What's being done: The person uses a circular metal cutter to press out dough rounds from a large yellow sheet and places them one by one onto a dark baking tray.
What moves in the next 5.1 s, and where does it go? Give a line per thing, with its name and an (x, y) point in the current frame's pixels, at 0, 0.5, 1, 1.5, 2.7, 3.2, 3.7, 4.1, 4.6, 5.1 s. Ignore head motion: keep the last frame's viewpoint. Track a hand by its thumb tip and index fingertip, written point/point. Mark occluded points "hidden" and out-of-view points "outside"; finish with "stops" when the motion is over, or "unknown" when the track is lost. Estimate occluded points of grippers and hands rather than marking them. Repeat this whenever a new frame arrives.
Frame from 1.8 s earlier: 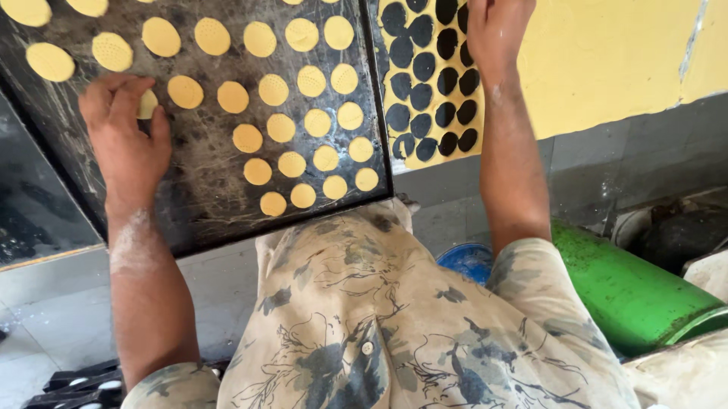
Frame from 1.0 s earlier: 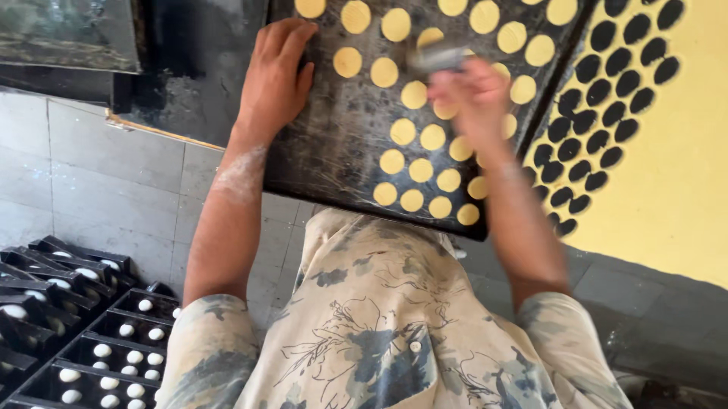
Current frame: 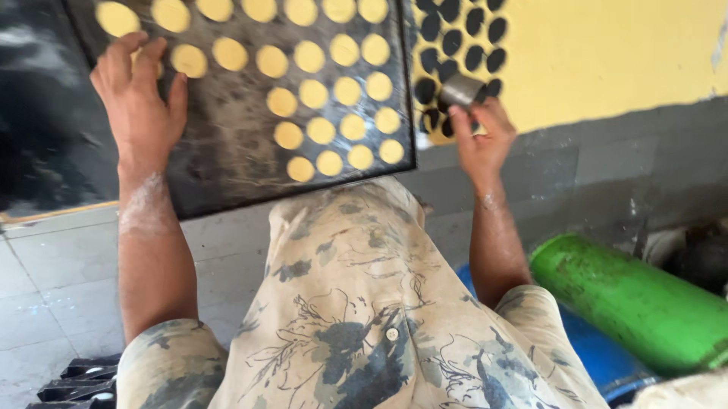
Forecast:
circular metal cutter: (461, 92) (501, 112) (501, 82) (307, 151) (519, 62) (409, 96) (352, 120) (489, 90) (507, 52) (292, 105)
yellow dough round: hidden hidden hidden hidden (269, 161) (269, 180) stops
yellow dough round: hidden hidden hidden hidden hidden hidden (260, 138) (260, 130) (247, 142) (256, 158)
left hand: (178, 93)/(164, 58) (340, 126)/(338, 92) (294, 145)/(284, 113) (262, 164)/(262, 130) (276, 166)/(276, 150) (257, 158)/(254, 130) (273, 149)/(259, 115) (269, 139)/(265, 119) (256, 149)/(251, 132) (228, 137)/(213, 94)
right hand: (457, 108)/(466, 106) (496, 127)/(499, 126) (515, 80)/(502, 89) (323, 170)/(330, 161) (516, 65)/(516, 73) (416, 111)/(414, 109) (345, 139)/(357, 133) (477, 104)/(485, 103) (520, 45)/(519, 43) (304, 125)/(308, 121)

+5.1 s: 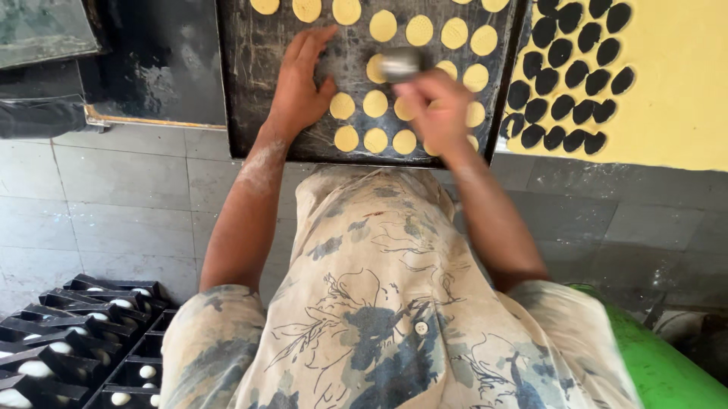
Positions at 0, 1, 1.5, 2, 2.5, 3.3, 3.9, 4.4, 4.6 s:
circular metal cutter: (402, 64) (351, 62) (327, 62) (623, 39) (537, 43) (391, 49) (413, 38) (431, 29) (438, 26)
yellow dough round: hidden (355, 60) (328, 53) (297, 45) stops
yellow dough round: hidden hidden hidden (355, 49) (344, 54) (255, 22) stops
yellow dough round: hidden hidden hidden hidden hidden (283, 52) (240, 53) (215, 14) (215, 14)
left hand: (330, 83)/(333, 34) (339, 74)/(343, 43) (302, 75)/(298, 16) (336, 63)/(340, 46) (313, 72)/(314, 49) (293, 72)/(289, 38) (247, 86)/(237, 54) (233, 88)/(218, 62) (258, 100)/(245, 65)
right hand: (406, 87)/(412, 84) (650, 31)/(645, 39) (349, 82)/(351, 71) (631, 45)/(620, 53) (682, 10)/(675, 21) (388, 74)/(401, 69) (625, 7)/(618, 23) outside (442, 44)/(443, 48)

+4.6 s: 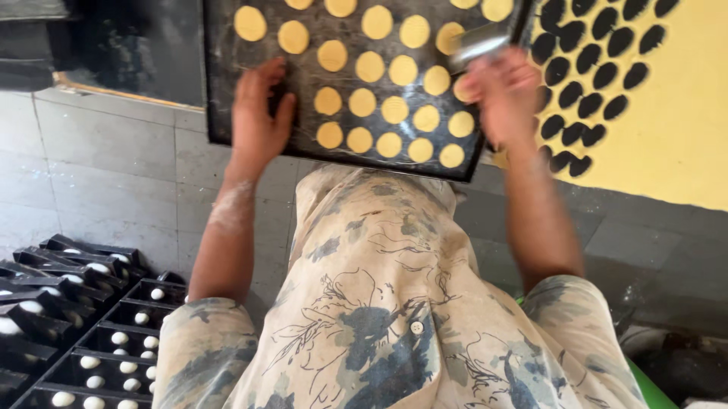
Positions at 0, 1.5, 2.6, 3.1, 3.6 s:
circular metal cutter: (480, 45) hidden (506, 52) hidden hidden
yellow dough round: hidden hidden (275, 71) (244, 44) (244, 44)
left hand: (284, 96)/(277, 59) (279, 76)/(271, 54) (277, 85)/(275, 63) (310, 81)/(303, 49) (263, 68)/(255, 41)
right hand: (481, 65)/(481, 69) outside/(656, 0) (496, 74)/(505, 77) unknown

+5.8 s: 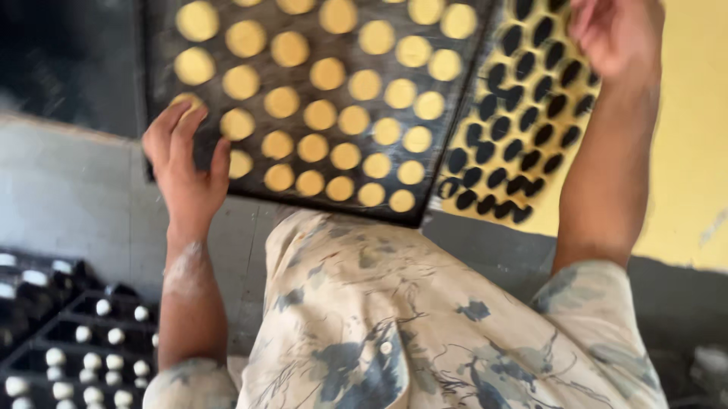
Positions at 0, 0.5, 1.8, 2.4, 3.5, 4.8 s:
circular metal cutter: hidden (215, 183) (466, 183) (460, 188) (475, 181) (526, 104)
dark baking tray: (307, 100) (307, 100) (307, 100) (307, 100) (349, 154) (219, 95)
yellow dough round: (238, 164) hidden (318, 173) (299, 178) stops
left hand: (225, 141)/(204, 112) (179, 191)/(152, 166) (315, 199)/(320, 182) (358, 210)/(366, 192) (238, 187)/(236, 207) (156, 238)/(164, 255)

